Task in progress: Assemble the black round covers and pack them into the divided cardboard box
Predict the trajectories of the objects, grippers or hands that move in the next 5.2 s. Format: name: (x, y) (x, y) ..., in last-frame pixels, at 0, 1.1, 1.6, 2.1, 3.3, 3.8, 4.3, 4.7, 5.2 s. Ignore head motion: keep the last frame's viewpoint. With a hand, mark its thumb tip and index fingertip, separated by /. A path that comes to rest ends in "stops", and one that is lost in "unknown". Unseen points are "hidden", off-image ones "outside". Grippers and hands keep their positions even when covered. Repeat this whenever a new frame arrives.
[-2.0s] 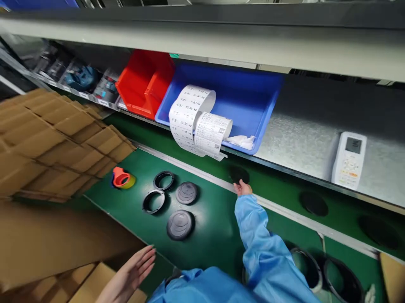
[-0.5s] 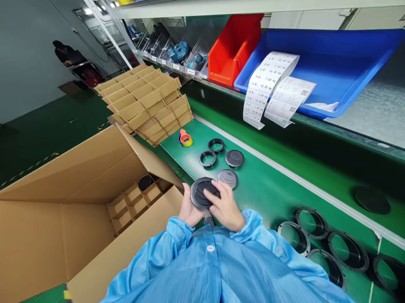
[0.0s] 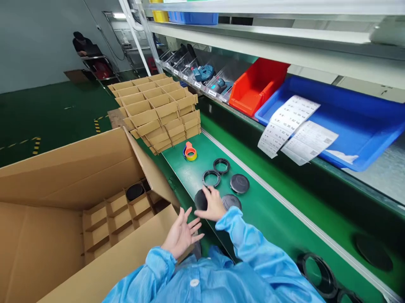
black round vent cover: (202, 200) (208, 183) stops
black round vent cover: hidden (362, 235) (362, 235) hidden (214, 217) (202, 207) (220, 164) (217, 163) (223, 168)
right hand: (196, 215)/(203, 186) (221, 178)/(225, 169) unknown

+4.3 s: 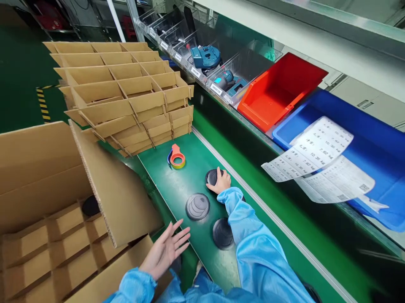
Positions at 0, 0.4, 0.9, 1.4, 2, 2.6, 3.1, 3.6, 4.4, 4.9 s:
black round vent cover: (197, 206) (197, 206) (200, 209) outside outside (35, 242) (23, 244) stops
black round vent cover: (214, 178) (212, 178) (217, 182) (190, 276) (53, 253) (67, 227) stops
black round vent cover: (223, 233) (223, 233) (223, 233) (223, 233) (223, 233) (223, 233) (223, 233) (223, 233) (203, 289) (58, 248)
black round vent cover: (236, 199) (236, 199) (236, 199) (236, 199) (236, 199) (236, 199) (236, 199) (236, 199) (233, 202) (95, 288)
left hand: (173, 222)/(182, 221) (176, 232)/(176, 234) (214, 223)/(214, 201) outside (10, 269)/outside (52, 240)/(37, 232) (40, 237)/(37, 234) unknown
right hand: (208, 185)/(219, 168) (208, 172)/(216, 161) (211, 188)/(218, 170) (200, 284)/(169, 254) (48, 273)/(52, 239) (63, 237)/(66, 221) (49, 264)/(54, 255) (124, 283)/(127, 272) (226, 209)/(236, 192) outside/(111, 247)

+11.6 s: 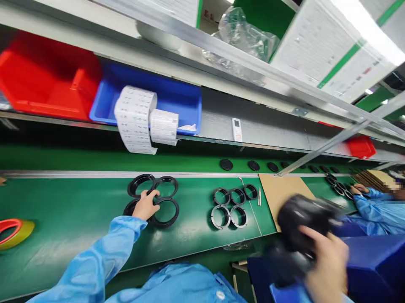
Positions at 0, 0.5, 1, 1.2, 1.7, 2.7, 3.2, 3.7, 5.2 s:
black round vent cover: (226, 164) (226, 164) (226, 164) (226, 164) (222, 164) (168, 213) (148, 234) (154, 240) (129, 251)
bunch of black plastic rings: (153, 199) (128, 213) stops
left hand: (156, 206)/(159, 197) (135, 216)/(135, 206) (175, 229)/(179, 218) (178, 231)/(182, 224) (177, 225)/(179, 222) (152, 201)/(163, 192) (113, 232)/(137, 211) (118, 236)/(144, 214) (90, 252)/(118, 232)

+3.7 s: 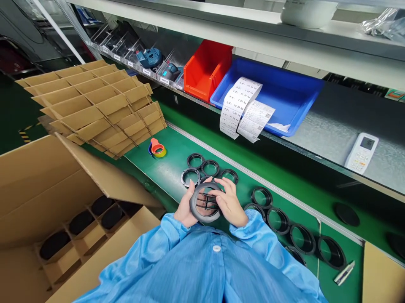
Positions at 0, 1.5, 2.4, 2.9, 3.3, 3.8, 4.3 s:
black round vent cover: (207, 202) (190, 194) (187, 182) (182, 178) (178, 181) (183, 184) (180, 197)
left hand: (194, 182)/(211, 179) (179, 180)/(193, 179) (177, 180)/(180, 183) (168, 175)/(170, 175) (163, 172)/(175, 166) (171, 177)/(182, 173) (174, 184)/(184, 184)
right hand: (216, 197)/(207, 195) (195, 198)/(190, 186) (183, 189)/(185, 169) (174, 188)/(179, 165) (180, 175)/(176, 174) (186, 189)/(182, 177) (176, 210)/(178, 183)

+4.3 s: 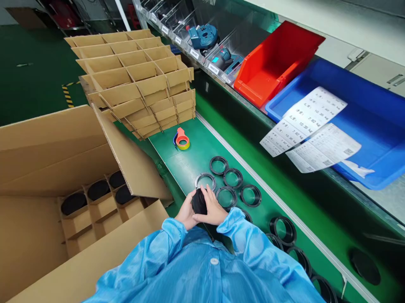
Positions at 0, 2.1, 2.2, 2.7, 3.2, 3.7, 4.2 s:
black round vent cover: (199, 203) (204, 174) stops
black round vent cover: (365, 266) (391, 239) (364, 227) (273, 232) (252, 247) (220, 214) (220, 156)
left hand: (198, 190)/(208, 192) (253, 206)/(247, 199) (268, 219)/(260, 207) (238, 204)/(249, 197) (221, 207)/(232, 201) (208, 192)/(219, 196) (197, 175)/(201, 178)
right hand: (194, 219)/(201, 187) (329, 224)/(328, 222) (305, 216)/(306, 217) (279, 249)/(260, 247) (247, 222)/(229, 216) (204, 234)/(210, 200) (209, 170)/(221, 153)

